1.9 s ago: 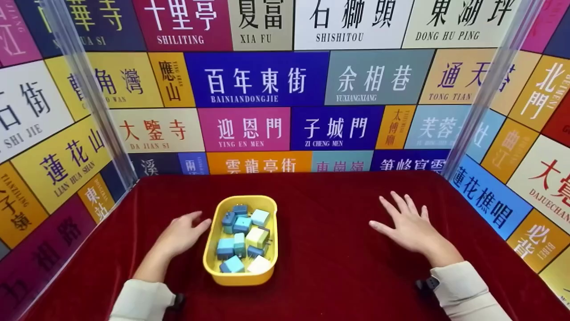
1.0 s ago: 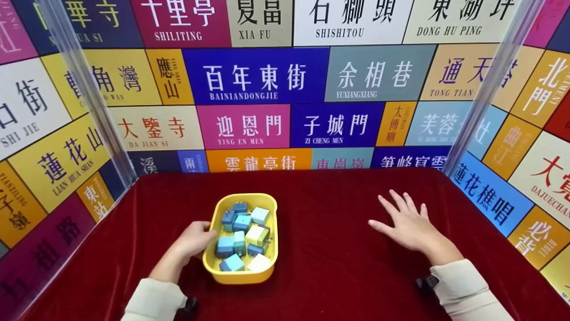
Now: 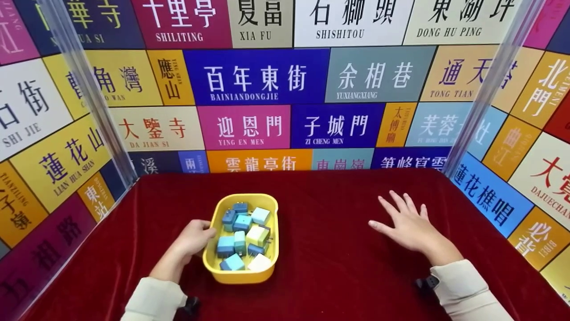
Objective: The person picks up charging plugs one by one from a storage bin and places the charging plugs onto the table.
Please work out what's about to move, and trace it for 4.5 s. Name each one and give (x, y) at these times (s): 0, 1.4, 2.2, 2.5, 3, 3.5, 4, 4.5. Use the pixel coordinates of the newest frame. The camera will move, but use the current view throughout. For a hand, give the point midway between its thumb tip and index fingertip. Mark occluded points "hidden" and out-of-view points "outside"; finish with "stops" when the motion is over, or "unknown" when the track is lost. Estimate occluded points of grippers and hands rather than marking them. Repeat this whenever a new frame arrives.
yellow plastic storage bin: (242, 239) (273, 244) (275, 247) stops
left hand: (223, 227) (252, 231) (254, 233) stops

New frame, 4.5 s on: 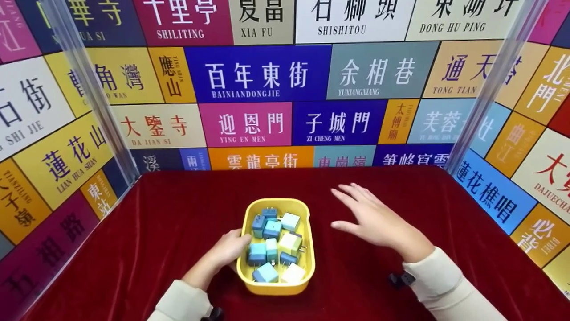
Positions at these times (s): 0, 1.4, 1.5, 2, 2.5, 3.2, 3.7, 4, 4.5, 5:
right hand: (338, 204) (297, 246) (297, 246) (293, 243) (290, 242) (294, 246) (295, 243) (293, 244) stops

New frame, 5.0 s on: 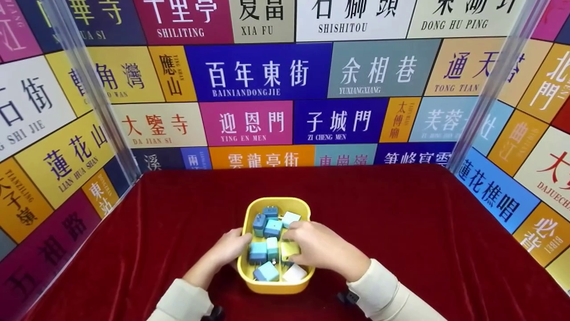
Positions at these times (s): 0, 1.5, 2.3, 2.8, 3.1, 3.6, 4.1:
yellow charging plug: (289, 250) (323, 212) (328, 216) (326, 221) stops
right hand: (292, 247) (324, 209) (329, 213) (327, 217) stops

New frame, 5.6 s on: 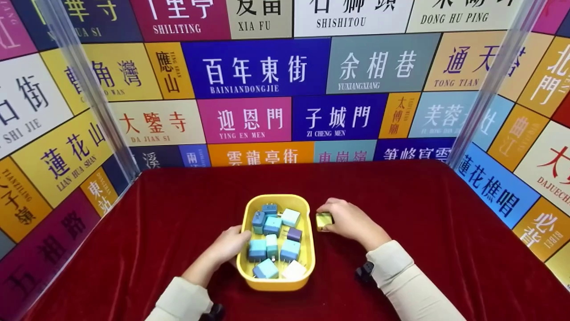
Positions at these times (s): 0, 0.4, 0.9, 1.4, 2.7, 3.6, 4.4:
right hand: (325, 216) (326, 209) (323, 204) (315, 207) (291, 244) (295, 247) (295, 250)

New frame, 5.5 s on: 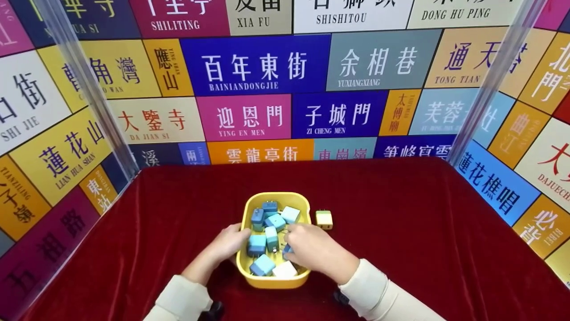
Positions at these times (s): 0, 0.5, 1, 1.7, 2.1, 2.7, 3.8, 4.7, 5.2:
blue charging plug: (288, 250) (290, 253) (288, 253) (292, 254) (290, 251) (290, 251) (294, 235) (309, 221) (320, 213)
right hand: (293, 247) (296, 248) (297, 247) (301, 246) (297, 247) (296, 246) (296, 232) (312, 219) (323, 211)

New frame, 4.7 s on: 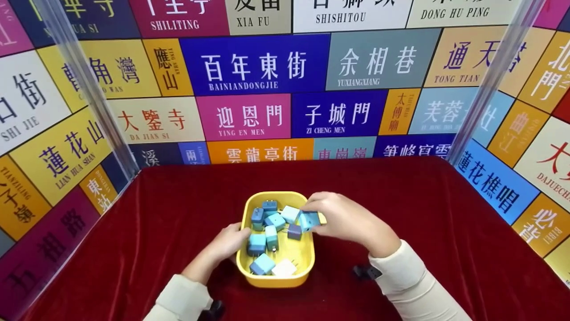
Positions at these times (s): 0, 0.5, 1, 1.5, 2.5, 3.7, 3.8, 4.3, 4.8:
blue charging plug: (309, 220) (320, 212) (325, 210) (332, 209) (341, 212) (341, 219) stops
right hand: (312, 218) (323, 210) (329, 207) (335, 206) (346, 210) stops

